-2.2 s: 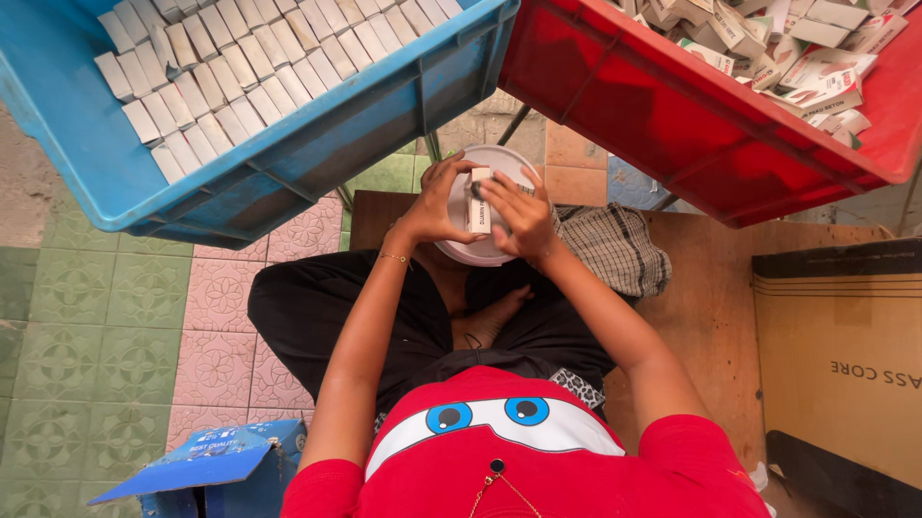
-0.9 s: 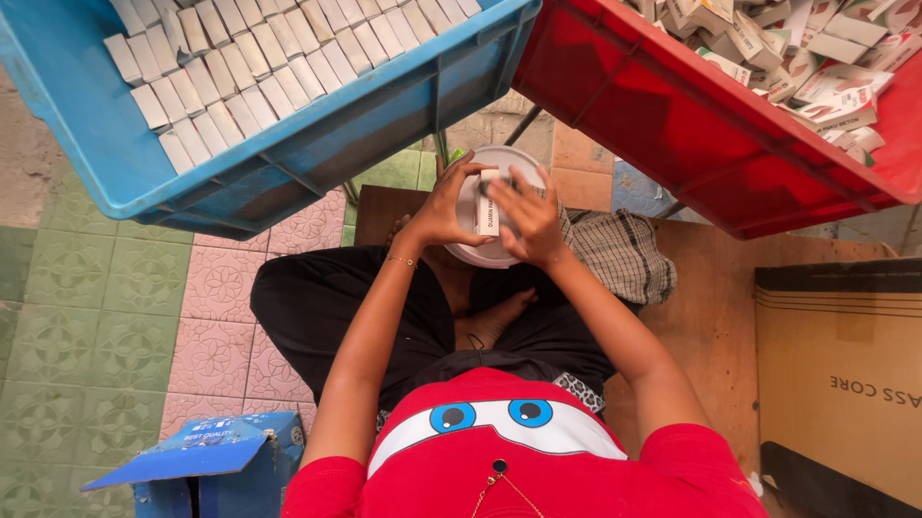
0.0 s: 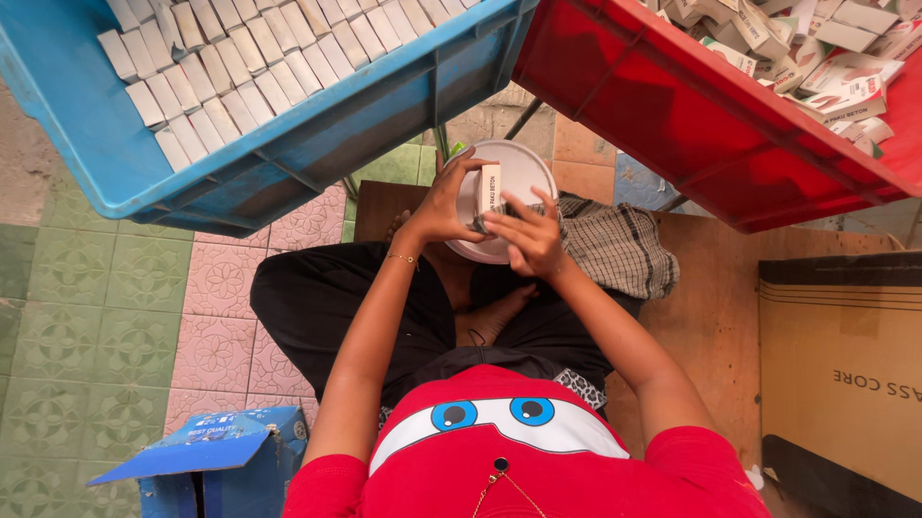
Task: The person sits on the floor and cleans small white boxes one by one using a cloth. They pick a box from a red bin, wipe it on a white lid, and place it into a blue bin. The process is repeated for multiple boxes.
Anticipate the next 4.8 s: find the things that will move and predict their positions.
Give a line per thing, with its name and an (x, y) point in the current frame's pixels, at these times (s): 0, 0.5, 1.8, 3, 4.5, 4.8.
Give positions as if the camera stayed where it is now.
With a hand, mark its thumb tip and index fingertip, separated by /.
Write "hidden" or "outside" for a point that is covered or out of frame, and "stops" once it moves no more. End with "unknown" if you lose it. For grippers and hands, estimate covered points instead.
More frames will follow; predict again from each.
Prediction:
right hand: (512, 258)/(482, 232) (505, 238)/(487, 202) (489, 222)/(499, 177) (488, 215)/(502, 174) (485, 249)/(486, 206) (500, 265)/(497, 225)

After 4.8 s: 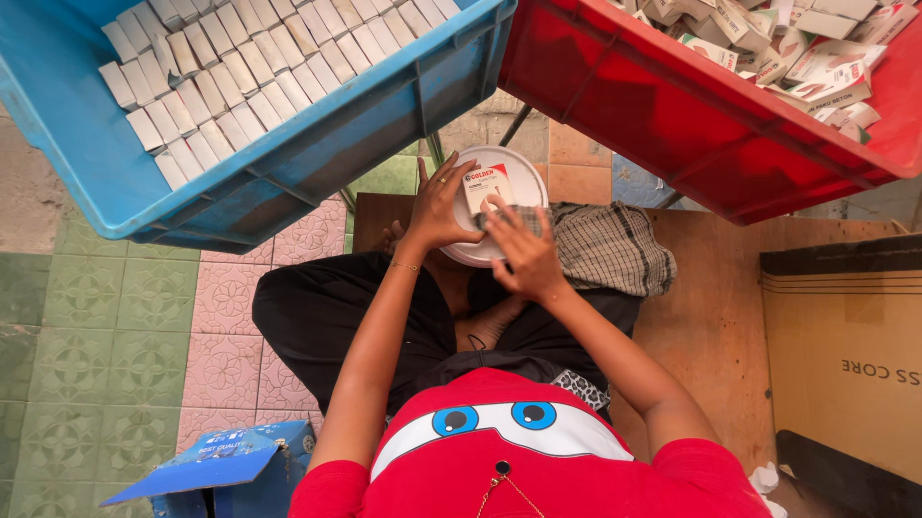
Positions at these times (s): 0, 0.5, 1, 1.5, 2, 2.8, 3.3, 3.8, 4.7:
small white printed box: (490, 194) (487, 194) (486, 196) (485, 192) (483, 197) (488, 194) (491, 198) (495, 194) (477, 210)
left hand: (485, 245)/(481, 165) (485, 244)/(481, 166) (485, 245)/(480, 167) (482, 244)/(479, 165) (487, 246)/(479, 166) (485, 245)/(481, 166) (488, 249)/(484, 168) (499, 222)/(496, 167) (484, 259)/(472, 181)
right hand: (490, 269)/(485, 229) (482, 255)/(480, 218) (494, 233)/(491, 200) (469, 261)/(466, 225) (488, 215)/(491, 179) (487, 255)/(482, 220) (537, 211)/(527, 205) (509, 251)/(493, 232) (487, 259)/(476, 203)

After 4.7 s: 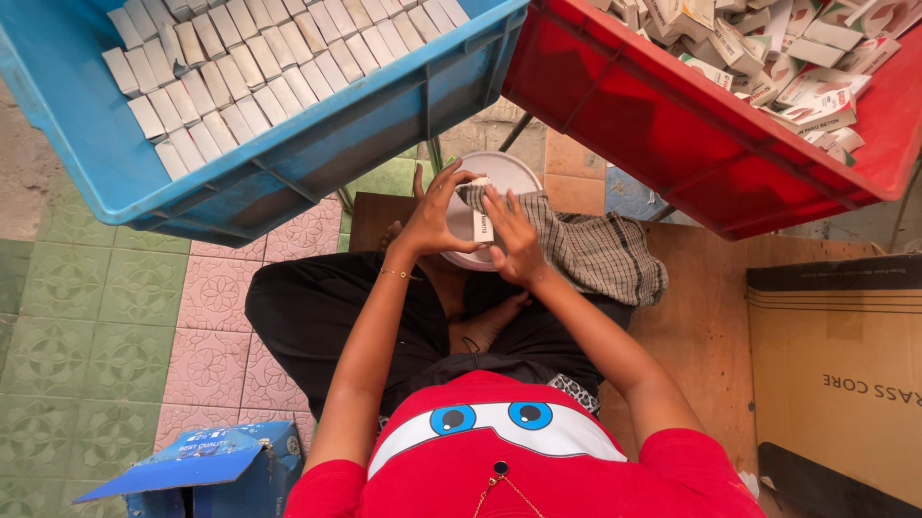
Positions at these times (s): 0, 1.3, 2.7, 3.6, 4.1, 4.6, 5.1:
small white printed box: (481, 213) (470, 199) (491, 208) (491, 197) (486, 208) (491, 203) (493, 202)
right hand: (491, 261)/(481, 206) (474, 281)/(477, 231) (488, 250)/(496, 206) (463, 264)/(469, 218) (482, 226)/(491, 185) (477, 273)/(477, 229) (479, 271)/(484, 223)

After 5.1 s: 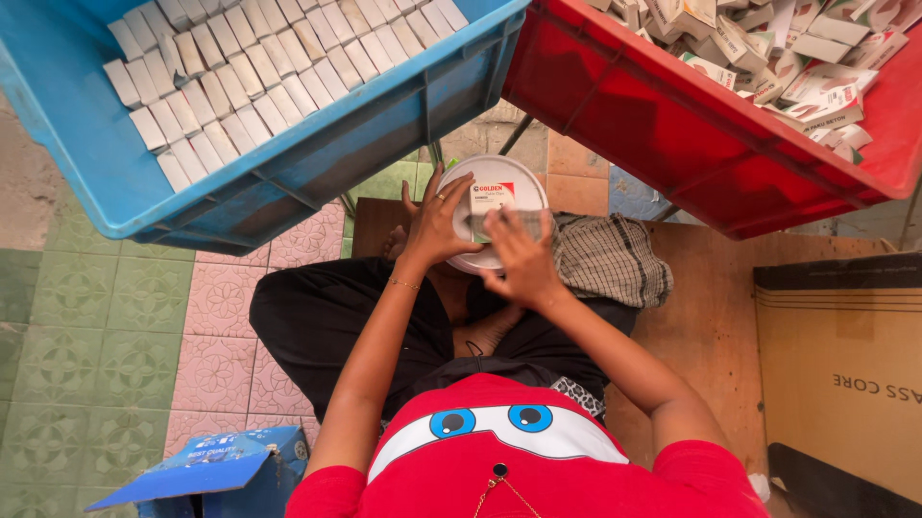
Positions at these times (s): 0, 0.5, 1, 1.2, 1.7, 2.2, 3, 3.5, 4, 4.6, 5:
left hand: (483, 257)/(476, 189) (488, 254)/(476, 187) (483, 256)/(476, 188) (483, 257)/(474, 189) (482, 259)/(474, 189) (484, 258)/(474, 190) (484, 258)/(474, 189) (482, 253)/(475, 187) (483, 255)/(475, 190) (519, 246)/(512, 175) (501, 262)/(497, 183)
right hand: (481, 277)/(484, 229) (473, 241)/(477, 199) (474, 264)/(477, 224) (505, 242)/(510, 206) (487, 273)/(494, 233) (480, 230)/(494, 191) (478, 292)/(476, 251) (470, 227)/(484, 188) (487, 259)/(474, 243) (551, 218)/(547, 204) (502, 252)/(489, 213)

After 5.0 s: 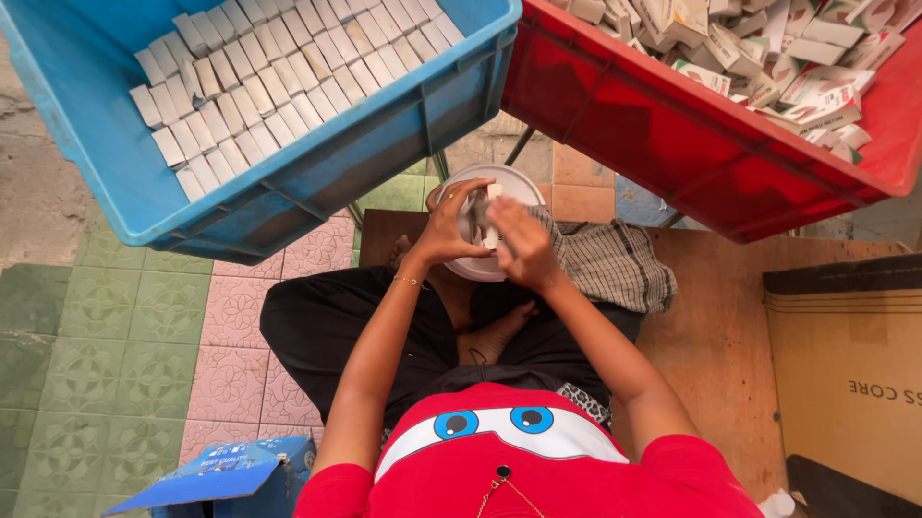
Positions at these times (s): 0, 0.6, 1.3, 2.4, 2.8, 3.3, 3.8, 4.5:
left hand: (499, 264)/(494, 188) (495, 265)/(486, 191) (494, 268)/(496, 196) (486, 268)/(483, 195) (497, 265)/(494, 190) (472, 269)/(467, 196) (482, 265)/(477, 193) (477, 263)/(484, 196)
right hand: (498, 253)/(485, 215) (499, 250)/(483, 215) (496, 286)/(473, 252) (495, 281)/(465, 254) (501, 239)/(477, 206) (474, 294)/(455, 256) (480, 263)/(467, 215) (467, 285)/(456, 243)

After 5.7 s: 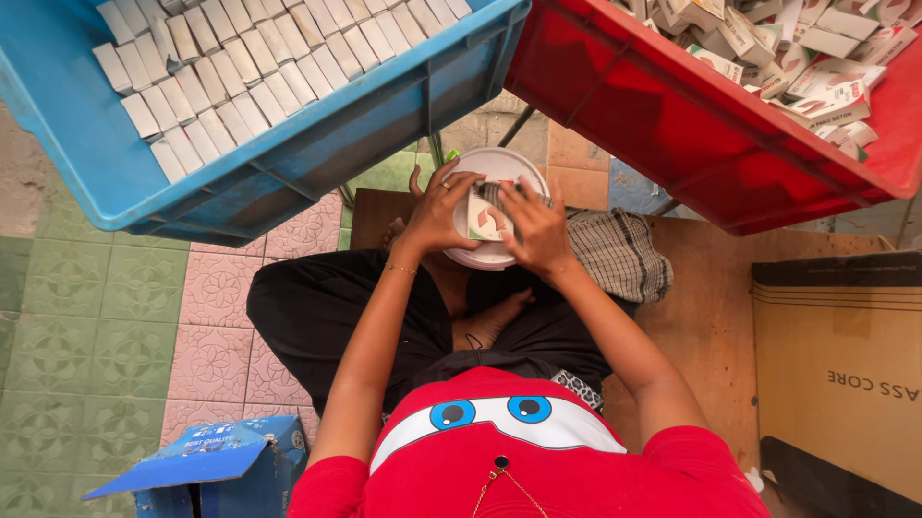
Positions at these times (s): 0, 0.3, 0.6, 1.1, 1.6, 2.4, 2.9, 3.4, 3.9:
small white printed box: (488, 211) (488, 212) (490, 213) (493, 204) (486, 213) (487, 213) (488, 211) (491, 208) (457, 188)
left hand: (484, 255)/(488, 184) (483, 254)/(489, 184) (484, 255)/(488, 184) (481, 254)/(489, 185) (485, 254)/(489, 184) (485, 253)/(491, 184) (496, 263)/(490, 184) (467, 204)/(451, 178) (438, 205)/(420, 174)
right hand: (499, 240)/(496, 198) (502, 232)/(497, 195) (509, 219)/(501, 188) (473, 273)/(466, 234) (491, 225)/(494, 193) (483, 241)/(490, 201) (473, 248)/(475, 207) (515, 233)/(527, 199) (481, 227)/(500, 183)

